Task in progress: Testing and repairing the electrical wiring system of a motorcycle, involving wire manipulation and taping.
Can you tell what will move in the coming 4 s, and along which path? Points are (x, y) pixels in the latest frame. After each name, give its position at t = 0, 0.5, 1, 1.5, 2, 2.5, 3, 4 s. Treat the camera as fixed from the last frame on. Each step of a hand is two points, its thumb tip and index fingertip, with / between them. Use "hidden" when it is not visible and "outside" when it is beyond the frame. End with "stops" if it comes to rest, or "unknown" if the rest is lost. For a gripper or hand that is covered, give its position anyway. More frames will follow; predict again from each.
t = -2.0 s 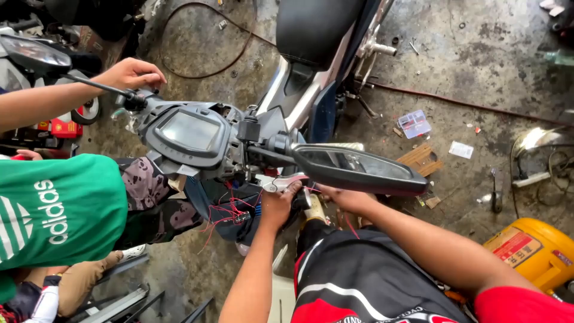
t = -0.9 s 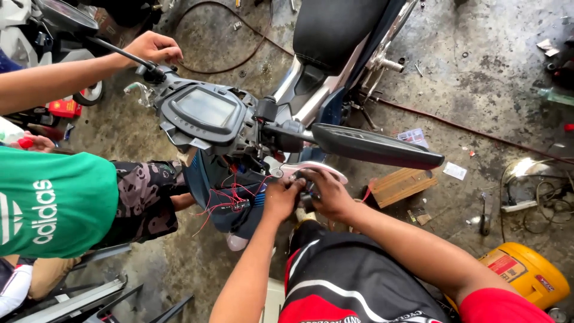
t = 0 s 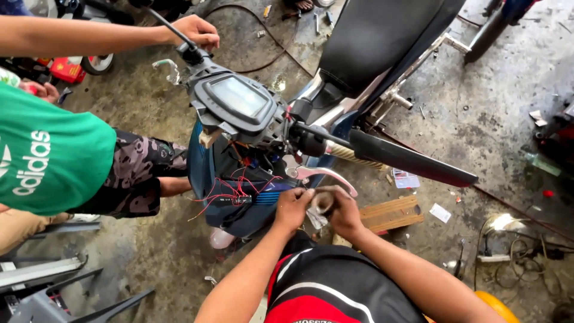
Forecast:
roll of black electrical tape: (323, 202) (317, 217) (328, 216) (341, 200) (329, 223) (337, 220) (336, 219) (350, 215)
red and black wire lead: (310, 190) (317, 203) (321, 202) (324, 197) (326, 204) (335, 209) (325, 199) (328, 212)
left hand: (311, 192)/(312, 199) (313, 198)/(311, 203) (326, 206)/(326, 205) (323, 196)/(323, 206) (328, 202)/(324, 211) (335, 214)/(336, 205) (330, 203)/(331, 214) (330, 214)/(333, 210)
right hand: (320, 198)/(319, 186) (333, 217)/(332, 193) (327, 217)/(332, 218) (340, 194)/(332, 203) (343, 229)/(335, 199) (340, 224)/(341, 225) (337, 215)/(327, 206) (345, 209)/(348, 220)

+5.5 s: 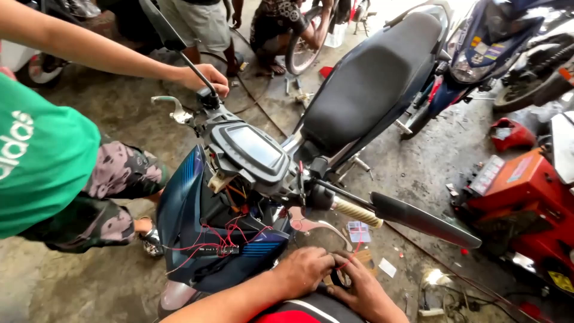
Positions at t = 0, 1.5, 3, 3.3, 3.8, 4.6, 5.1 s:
roll of black electrical tape: (341, 276) hidden (378, 217) stops
red-handled cutting pliers: (300, 175) (300, 175) (300, 175) (300, 175) (300, 175) (300, 175) (314, 184)
red and black wire lead: (343, 261) (324, 251) (292, 281) (243, 246) (239, 224) (250, 214) (261, 233)
left hand: (331, 270)/(333, 266) (316, 253)/(318, 252) (291, 281)/(292, 273) (237, 255)/(241, 247) (216, 220)/(220, 217) (241, 221)/(243, 223) (257, 245)/(259, 241)
right hand: (326, 288)/(327, 259) (328, 251)/(326, 258) (372, 217)/(368, 201) (380, 253)/(384, 244) (261, 226)/(257, 225) (307, 234)/(310, 229) (319, 197)/(325, 200)

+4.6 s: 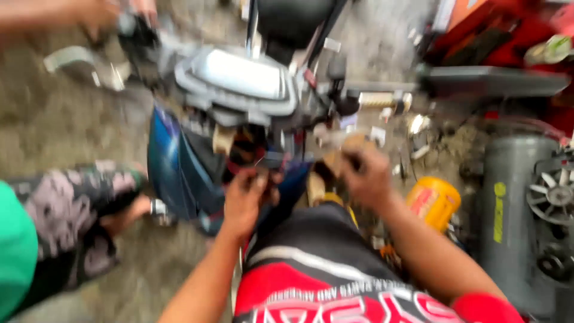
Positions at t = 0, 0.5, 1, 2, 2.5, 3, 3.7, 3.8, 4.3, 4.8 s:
red-handled cutting pliers: (315, 87) (342, 104) (395, 184) (343, 176) (346, 181) (349, 177) (355, 179) (356, 178) (377, 189) (357, 163)
red and black wire lead: (267, 165) (291, 179) (310, 169) (346, 168) (347, 173) (345, 168) (333, 168) (342, 162) (340, 167) (340, 170)
left hand: (262, 177)/(265, 177) (292, 192)/(293, 188) (320, 182)/(323, 176) (344, 178)/(341, 176) (345, 182)/(340, 185) (349, 177)/(343, 182) (337, 177)/(334, 175) (342, 176)/(345, 163) (338, 175)/(343, 168) (340, 178)/(335, 170)
right hand: (340, 158)/(341, 152) (358, 117)/(365, 118) (383, 185)/(367, 164) (340, 186)/(344, 182) (349, 192)/(351, 189) (340, 186)/(349, 189) (352, 183)/(357, 191) (352, 183)/(357, 185) (375, 196)/(372, 191) (344, 169)/(345, 165)

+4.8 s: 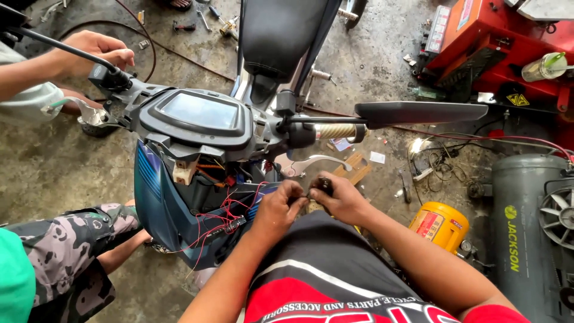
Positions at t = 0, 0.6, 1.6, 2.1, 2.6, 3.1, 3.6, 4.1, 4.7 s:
red-handled cutting pliers: (323, 186) (310, 188) (309, 195) (308, 193) (309, 192) (310, 187) (331, 191) (323, 189) (305, 184)
red and black wire lead: (306, 192) (304, 182) (302, 185) (300, 186) (302, 189) (302, 186) (292, 194) (305, 179) (299, 180)
left hand: (305, 200)/(300, 192) (302, 189)/(301, 187) (299, 191)/(296, 192) (298, 194)/(294, 195) (310, 197)/(290, 202) (308, 192)/(288, 202) (297, 196)/(283, 201) (300, 189)/(299, 180) (298, 184)/(296, 185)
right hand: (310, 192)/(311, 187) (309, 196)/(312, 191) (311, 208)/(310, 204) (312, 206)/(310, 206) (311, 208)/(311, 204) (307, 205)/(307, 200) (323, 203)/(321, 198) (321, 196)/(319, 191) (305, 197)/(311, 193)

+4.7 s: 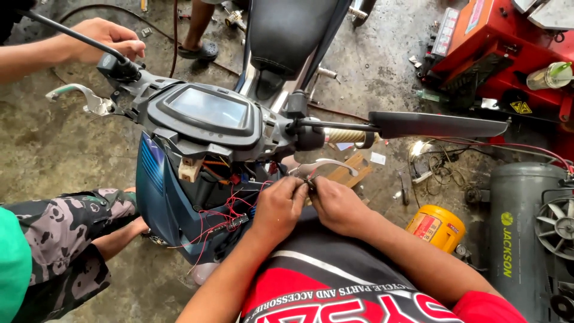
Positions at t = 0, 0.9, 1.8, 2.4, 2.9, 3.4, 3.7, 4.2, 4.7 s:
red-handled cutting pliers: (311, 185) (314, 197) (352, 186) (360, 198) (302, 121) (296, 138) (311, 150) stops
red and black wire lead: (306, 181) (306, 187) (294, 193) (282, 197) (268, 195) (266, 186) (280, 200) (300, 216) (300, 215)
left hand: (305, 185)/(303, 186) (307, 192)/(303, 195) (305, 197)/(285, 203) (289, 207)/(287, 202) (280, 199)/(279, 194) (271, 192)/(277, 187) (279, 204)/(282, 206) (292, 216)/(295, 212) (290, 217)/(292, 213)
right hand: (310, 198)/(317, 194) (317, 212)/(320, 208) (340, 183)/(345, 176) (363, 211)/(346, 188) (287, 132)/(279, 105) (286, 154)/(280, 129) (290, 204)/(281, 182) (303, 220)/(311, 215) (314, 217)/(311, 224)

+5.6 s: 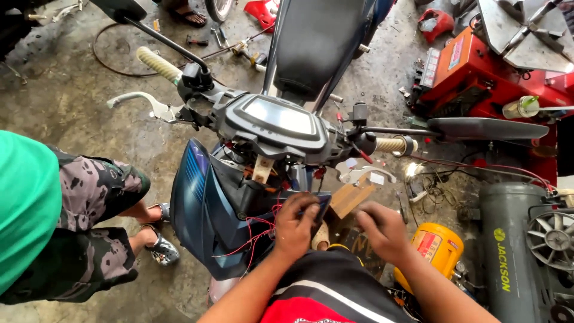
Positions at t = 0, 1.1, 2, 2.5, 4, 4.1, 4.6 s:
red and black wire lead: (314, 203) (288, 185) (281, 190) (283, 188) (288, 184) (288, 182) (288, 187)
left hand: (316, 205)/(319, 201) (285, 185)/(286, 172) (277, 178)/(271, 175) (279, 181)/(278, 177) (284, 175)/(288, 172) (286, 177)/(287, 171) (283, 186)/(283, 178)
right hand: (360, 212)/(352, 216) (295, 179)/(289, 178) (285, 187)/(281, 185) (284, 184)/(279, 178) (291, 188)/(285, 185) (293, 187)/(286, 182) (293, 190)/(291, 181)

